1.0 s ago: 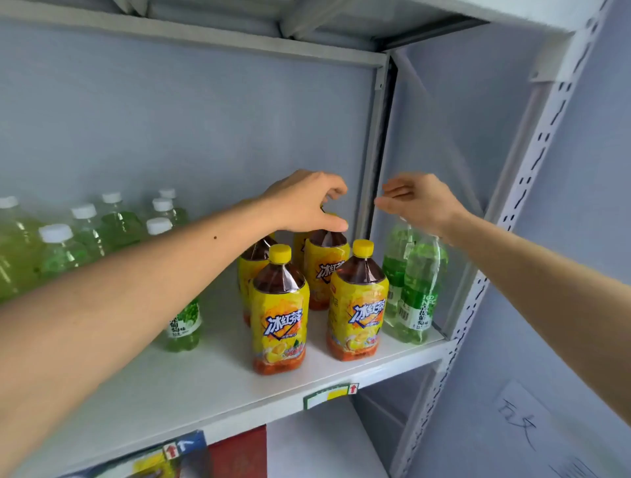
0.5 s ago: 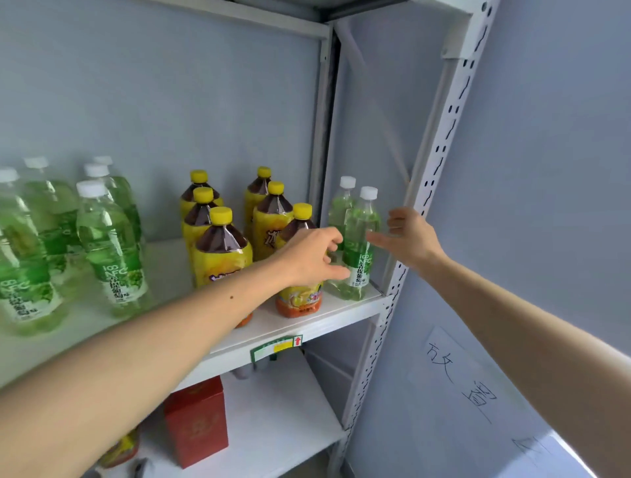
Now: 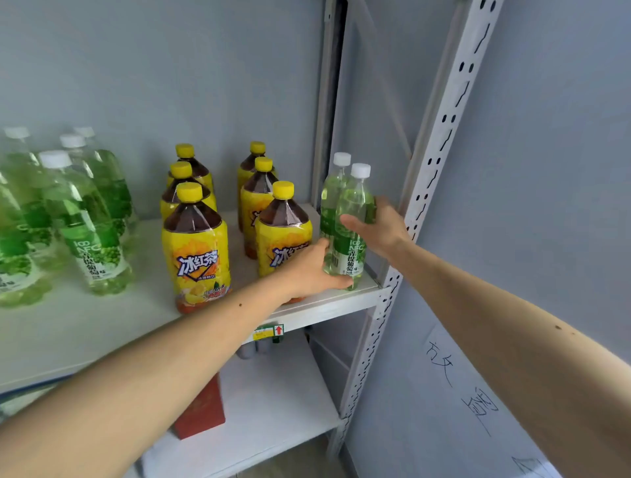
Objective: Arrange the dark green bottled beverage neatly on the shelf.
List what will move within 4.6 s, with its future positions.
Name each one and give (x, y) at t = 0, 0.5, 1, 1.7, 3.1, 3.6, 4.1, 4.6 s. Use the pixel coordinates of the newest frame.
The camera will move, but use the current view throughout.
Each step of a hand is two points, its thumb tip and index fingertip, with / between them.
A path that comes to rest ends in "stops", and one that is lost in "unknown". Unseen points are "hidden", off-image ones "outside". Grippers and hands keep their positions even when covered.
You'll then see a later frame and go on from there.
green grape drink bottle with white cap: (352, 228) (357, 225) (339, 234) (323, 233) (256, 237) (13, 262) outside outside
green grape drink bottle with white cap: (332, 209) (332, 209) (336, 209) (340, 209) (319, 231) (130, 241) (69, 258) (80, 258)
left hand: (354, 285)/(340, 250) (368, 296)/(350, 252) (357, 300)/(343, 265) (339, 309)/(322, 263) (279, 326)/(257, 272) (58, 360)/(35, 300) outside (2, 356)/outside
right hand: (340, 216)/(358, 207) (350, 191)/(358, 198) (354, 192)/(346, 209) (326, 241)/(340, 221) (305, 272)/(322, 263) (88, 295)/(145, 270) (32, 306)/(83, 280) (40, 310)/(97, 274)

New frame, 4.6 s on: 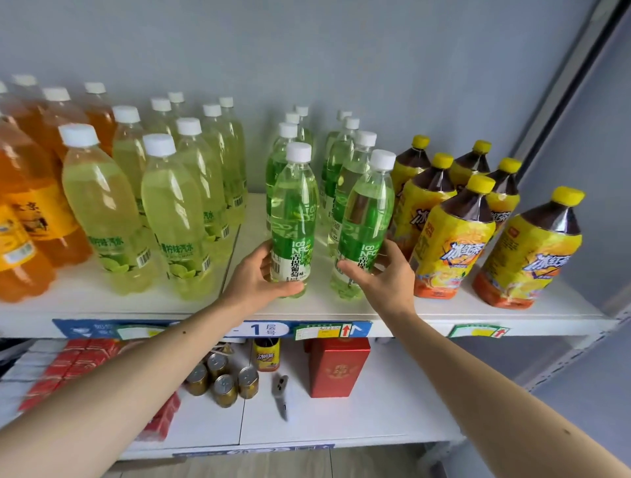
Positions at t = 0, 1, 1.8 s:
left hand: (304, 292)/(289, 248) (302, 296)/(294, 264) (284, 316)/(250, 260)
right hand: (338, 263)/(366, 242) (334, 292)/(360, 264) (340, 303)/(388, 265)

